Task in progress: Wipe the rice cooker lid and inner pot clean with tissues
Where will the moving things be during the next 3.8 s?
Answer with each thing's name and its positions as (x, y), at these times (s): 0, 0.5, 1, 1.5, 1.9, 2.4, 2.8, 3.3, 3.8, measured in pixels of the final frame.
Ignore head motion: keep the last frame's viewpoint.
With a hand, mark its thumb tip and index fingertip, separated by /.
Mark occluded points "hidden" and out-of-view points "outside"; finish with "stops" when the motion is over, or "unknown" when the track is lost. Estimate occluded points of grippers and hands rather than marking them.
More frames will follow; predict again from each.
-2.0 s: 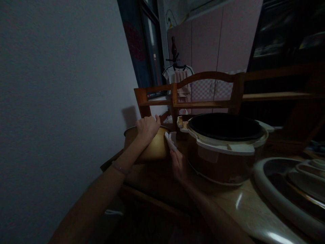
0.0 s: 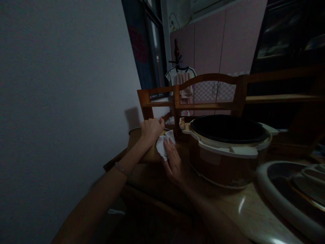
right hand: (164, 158)/(165, 142) (163, 162)/(161, 148) (164, 161)/(161, 147) (164, 161)/(162, 149) (163, 161)/(163, 153) (162, 165)/(161, 149) (162, 165)/(162, 153) (162, 166)/(160, 149) (163, 164)/(161, 150)

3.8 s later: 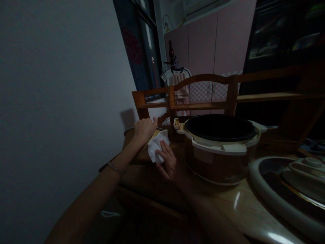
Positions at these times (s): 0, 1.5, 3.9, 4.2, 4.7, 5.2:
white tissue: (157, 146) (168, 147) (165, 147) (159, 151) (169, 144) (165, 152)
left hand: (155, 119)/(149, 125) (152, 122)/(145, 130) (148, 120)/(144, 128) (148, 118)/(143, 125) (152, 118)/(146, 126) (147, 118)/(143, 126)
right hand: (158, 165)/(155, 151) (171, 146)/(169, 141) (166, 150)/(163, 150) (161, 157)/(158, 158) (171, 146)/(171, 145) (167, 151)/(166, 146)

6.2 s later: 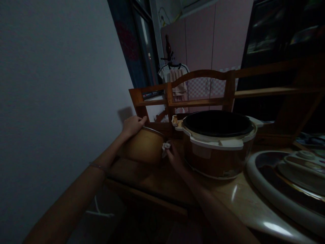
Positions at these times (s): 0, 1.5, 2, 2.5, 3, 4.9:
white tissue: (166, 148) (164, 142) (160, 145) (166, 140) (161, 144) (170, 147)
left hand: (147, 117)/(143, 126) (147, 114)/(143, 120) (152, 115)/(148, 121) (150, 117)/(145, 125) (152, 119)/(147, 126) (154, 116)/(148, 122)

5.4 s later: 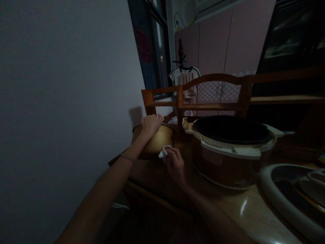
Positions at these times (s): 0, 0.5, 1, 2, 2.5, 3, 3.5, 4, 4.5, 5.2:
gold inner pot with black interior: (153, 140) (152, 141) (153, 140) (151, 140) (149, 140) (147, 142) (143, 143) (147, 142) (144, 140) (144, 141)
white tissue: (165, 152) (176, 151) (172, 151) (170, 156) (170, 153) (170, 153) (170, 152) (161, 151) (148, 151) (165, 145)
left hand: (159, 115)/(155, 120) (159, 115)/(154, 120) (158, 115)/(154, 121) (153, 115)/(149, 121) (153, 111)/(147, 120) (154, 114)/(147, 122) (143, 116)/(137, 123) (154, 115)/(147, 121) (144, 115)/(139, 121) (146, 115)/(141, 120)
right hand: (168, 157)/(164, 151) (179, 149)/(179, 146) (174, 152)/(172, 148) (173, 154)/(173, 151) (172, 153)/(172, 149) (174, 151)/(174, 147) (173, 151)/(171, 151) (165, 150)/(165, 148) (150, 156)/(147, 153) (168, 144)/(167, 141)

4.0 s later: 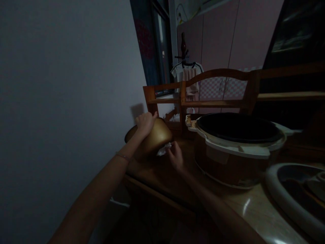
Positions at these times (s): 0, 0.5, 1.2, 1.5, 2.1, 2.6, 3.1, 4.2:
gold inner pot with black interior: (150, 140) (146, 138) (147, 138) (149, 138) (146, 140) (145, 150) (148, 162) (156, 151)
white tissue: (164, 149) (150, 149) (168, 143) (151, 148) (165, 150) (187, 175) (203, 191) (206, 191)
left hand: (156, 113)/(149, 118) (146, 113)/(141, 118) (149, 112)/(143, 118) (152, 112)/(147, 117) (149, 113)/(144, 121) (152, 141)/(152, 139) (161, 157)/(159, 153) (163, 179)/(174, 171)
right hand: (168, 148)/(168, 146) (153, 154)/(149, 151) (171, 142)/(169, 139) (156, 152)/(151, 148) (168, 150)/(166, 146) (191, 169)/(191, 168) (208, 186)/(208, 183) (211, 185)/(211, 183)

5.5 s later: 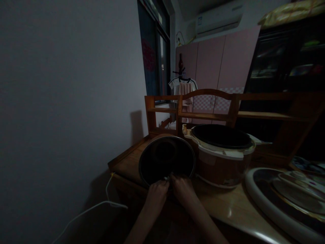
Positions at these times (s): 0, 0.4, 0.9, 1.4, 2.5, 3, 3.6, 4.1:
white tissue: (168, 178) (169, 177) (168, 177) (167, 183) (171, 163) (172, 159) (173, 166) (172, 162)
left hand: (163, 189)/(170, 189) (161, 189)/(171, 184) (160, 180)/(157, 165) (149, 165)/(147, 161) (149, 157)/(149, 152) (149, 157)/(150, 152) (149, 158)/(149, 152) (147, 158)/(148, 154)
right hand: (176, 184)/(171, 181) (175, 194)/(169, 180) (176, 184)/(167, 180) (169, 198)/(165, 184) (181, 157)/(173, 158) (175, 164)/(174, 163) (175, 165)/(176, 160) (176, 166)/(172, 161)

